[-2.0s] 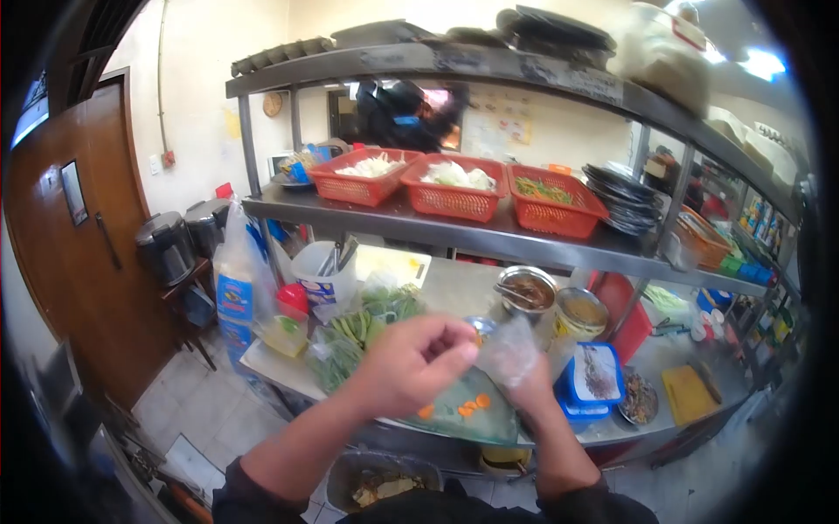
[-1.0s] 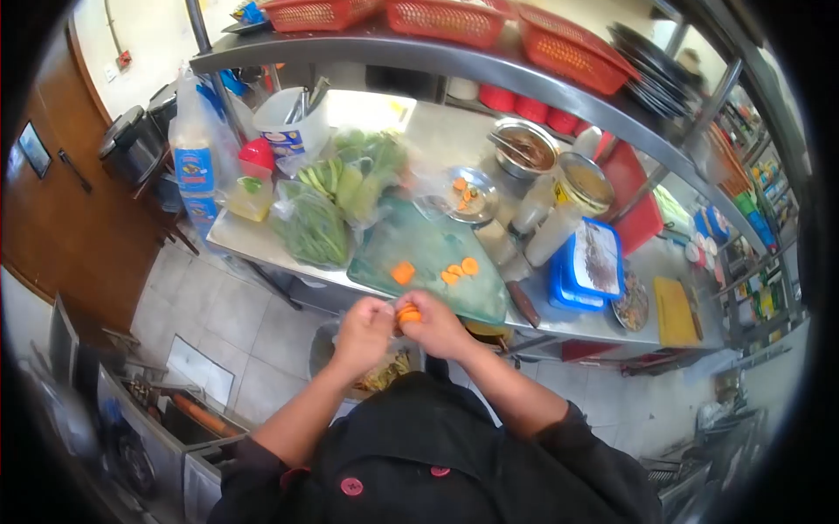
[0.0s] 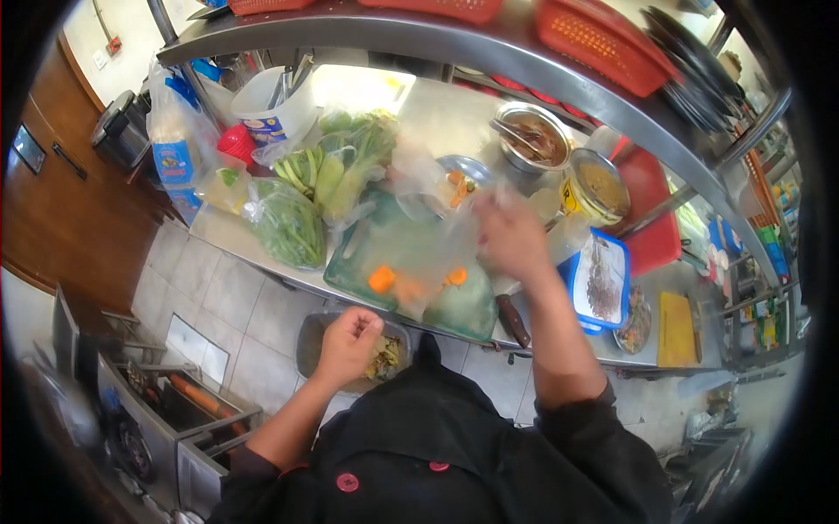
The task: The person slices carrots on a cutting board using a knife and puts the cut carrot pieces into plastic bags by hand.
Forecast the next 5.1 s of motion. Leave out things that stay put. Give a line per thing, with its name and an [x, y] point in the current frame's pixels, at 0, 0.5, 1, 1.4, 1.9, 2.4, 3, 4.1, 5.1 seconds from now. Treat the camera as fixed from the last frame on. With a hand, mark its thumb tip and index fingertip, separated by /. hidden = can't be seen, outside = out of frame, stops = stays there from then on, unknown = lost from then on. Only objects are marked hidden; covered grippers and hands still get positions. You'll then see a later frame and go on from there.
cleaver knife with dark handle: [507, 301] [507, 301] [499, 266] [501, 277] [426, 293] [417, 290] [410, 285] [471, 289] [427, 287]
carrot chunk: [381, 279] [381, 279] [381, 278] [391, 282] [393, 282] [394, 278] [394, 281] [410, 270] [408, 271]
clear plastic bag: [439, 255] [422, 166] [423, 175] stops
left hand: [378, 319]/[376, 321] [365, 317]/[363, 321] [374, 283]/[367, 269] [392, 292]/[388, 273] [390, 288]/[389, 274] [391, 289]/[391, 273] [389, 288]/[392, 270] [407, 282]/[409, 269] [403, 280]/[408, 273]
right hand: [479, 198]/[479, 210] [434, 124]/[436, 121] [499, 315]/[502, 297] [507, 319]/[517, 303] [450, 330]/[456, 323] [448, 333]/[447, 320] [436, 321]/[436, 312] [486, 316]/[491, 311] [452, 330]/[453, 320]

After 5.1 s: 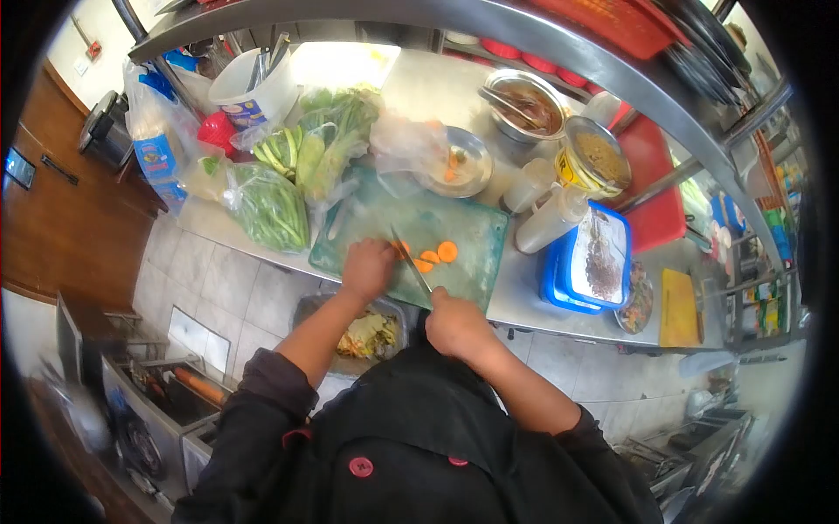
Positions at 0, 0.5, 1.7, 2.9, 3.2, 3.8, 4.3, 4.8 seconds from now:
cleaver knife with dark handle: [414, 267] [421, 254] [496, 253] stops
carrot chunk: [395, 250] [395, 250] [355, 262] stops
handful of carrot slices: [435, 257] [435, 257] [420, 255] [464, 271] [481, 292] [549, 293] [641, 299] [637, 292]
left hand: [390, 259]/[395, 252] [388, 259]/[393, 249] [402, 238]/[404, 233] [416, 260]/[405, 253] [420, 272]/[411, 262] [588, 296]/[593, 277] [603, 94]/[595, 88] [611, 77]/[603, 72]
right hand: [440, 313]/[442, 302] [444, 291]/[447, 282] [424, 263]/[425, 246] [491, 244]/[466, 246] [511, 270]/[487, 269] [552, 276]/[538, 272] [640, 294]/[624, 276] [630, 294]/[624, 275]

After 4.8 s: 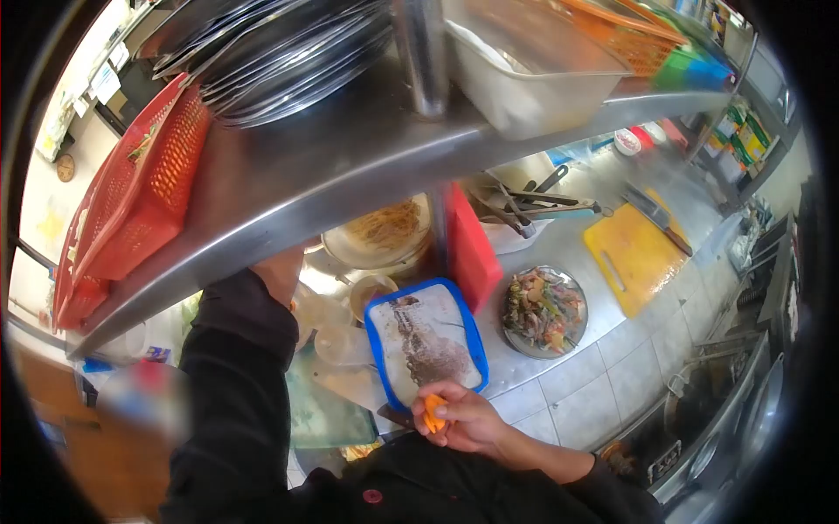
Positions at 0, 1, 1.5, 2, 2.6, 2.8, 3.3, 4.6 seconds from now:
clear plastic bag: hidden [294, 461] [316, 472] [320, 488] [312, 495] [315, 493] [313, 500] [308, 405]
handful of carrot slices: [434, 413] [322, 450] [323, 512] [327, 496] [334, 493] [339, 492] [317, 495] [307, 411]
left hand: [334, 123]/[327, 123] [208, 435]/[222, 440] [241, 461]/[253, 460] [282, 480]/[279, 475] [273, 512]/[275, 508] [269, 507]/[272, 504] [268, 509]/[270, 505] [242, 332]/[228, 319]
right hand: [441, 406]/[424, 387] [285, 473]/[274, 451] outside [279, 508]/[284, 506] [290, 502]/[297, 501] [298, 503]/[305, 500] [283, 504]/[287, 507] [275, 419]/[292, 424]

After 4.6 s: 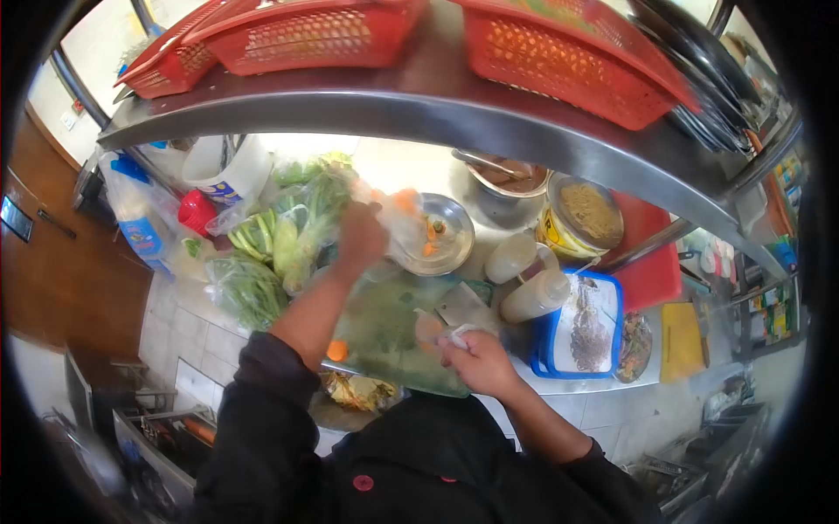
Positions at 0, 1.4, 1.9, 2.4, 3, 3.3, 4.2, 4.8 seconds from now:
cleaver knife with dark handle: [469, 312] [469, 312] [469, 312] [476, 320] [417, 348] [380, 350] [397, 360] [393, 348]
carrot chunk: [337, 350] [337, 350] [337, 350] [352, 349] [358, 349] [365, 343] [377, 340] [377, 338]
clear plastic bag: [397, 220] [361, 208] stops
clear plastic bag: [439, 337] [443, 262] [365, 230] [403, 234] stops
handful of carrot slices: [430, 343] [432, 285] [407, 250] [385, 218] stops
left hand: [388, 225]/[375, 203] [322, 178]/[324, 181] [312, 319]/[307, 311] [358, 359]/[346, 336] [356, 357]/[348, 344] [362, 352]/[356, 340] [377, 345]/[372, 332] [377, 345]/[372, 330]
right hand: [441, 342]/[446, 354] [439, 224]/[441, 228] [351, 226]/[348, 208] [485, 369]/[483, 349] [441, 396]/[443, 378] [407, 398]/[411, 386] [422, 400]/[425, 390] [413, 382]/[415, 372]

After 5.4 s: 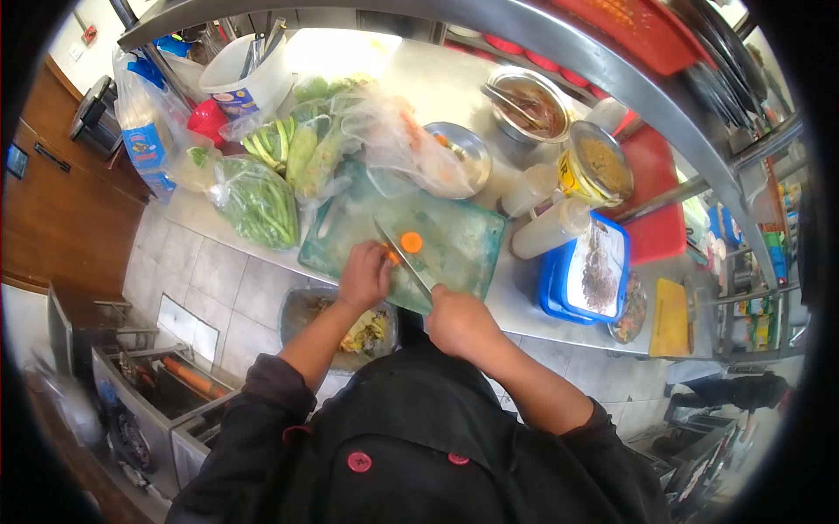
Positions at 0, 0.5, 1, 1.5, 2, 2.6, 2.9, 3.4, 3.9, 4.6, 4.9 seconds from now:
cleaver knife with dark handle: [406, 262] [401, 266] [424, 257] [427, 278] [426, 275] [419, 269] [416, 264] [404, 250] [415, 264] [415, 275] [409, 271]
right hand: [441, 311]/[443, 299] [430, 308]/[431, 300] [452, 296]/[455, 292] [452, 314]/[454, 310] [453, 318]/[458, 311] [443, 320]/[450, 310] [441, 315]/[445, 305] [429, 293]/[433, 282] [443, 308]/[447, 298] [443, 317]/[448, 305] [439, 315]/[442, 302]

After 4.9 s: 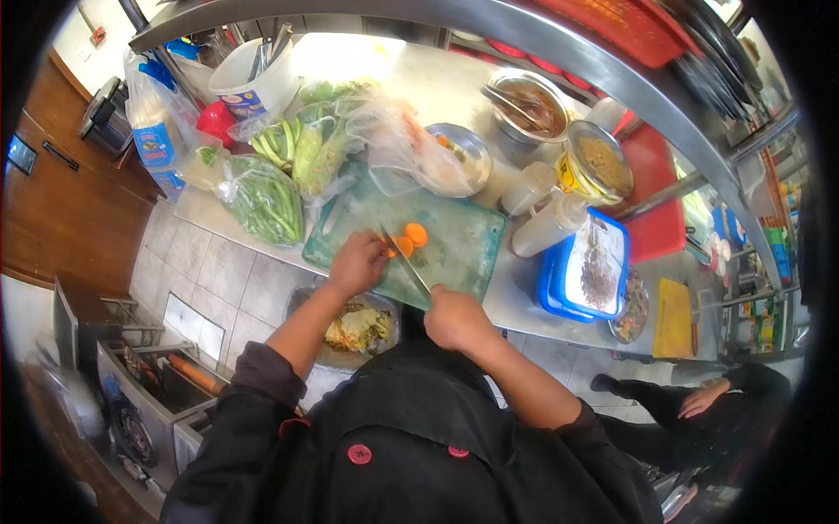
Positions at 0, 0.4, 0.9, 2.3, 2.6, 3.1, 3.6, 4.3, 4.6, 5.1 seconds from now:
cleaver knife with dark handle: [408, 265] [397, 250] [437, 248] [388, 276] [387, 272] [406, 236] [456, 264] [436, 273] [439, 251] [462, 278]
carrot chunk: [391, 250] [389, 251] hidden [368, 255] [367, 256] [368, 260] [361, 256] [361, 256] [377, 256] [387, 261]
left hand: [383, 256]/[384, 245] [382, 259]/[385, 248] [413, 255]/[406, 242] [363, 266]/[364, 258] [361, 268]/[365, 260] [363, 257]/[367, 248] [418, 247]/[413, 236] [411, 264]/[414, 253] [372, 250]/[377, 229] [388, 269]/[395, 241]
right hand: [438, 308]/[441, 296] [425, 298]/[426, 290] [460, 292]/[465, 288] [422, 315]/[423, 304] [429, 309]/[427, 300] [436, 275]/[439, 268] [480, 303]/[484, 299] [458, 311]/[462, 304] [462, 286]/[466, 281] [482, 313]/[487, 310]

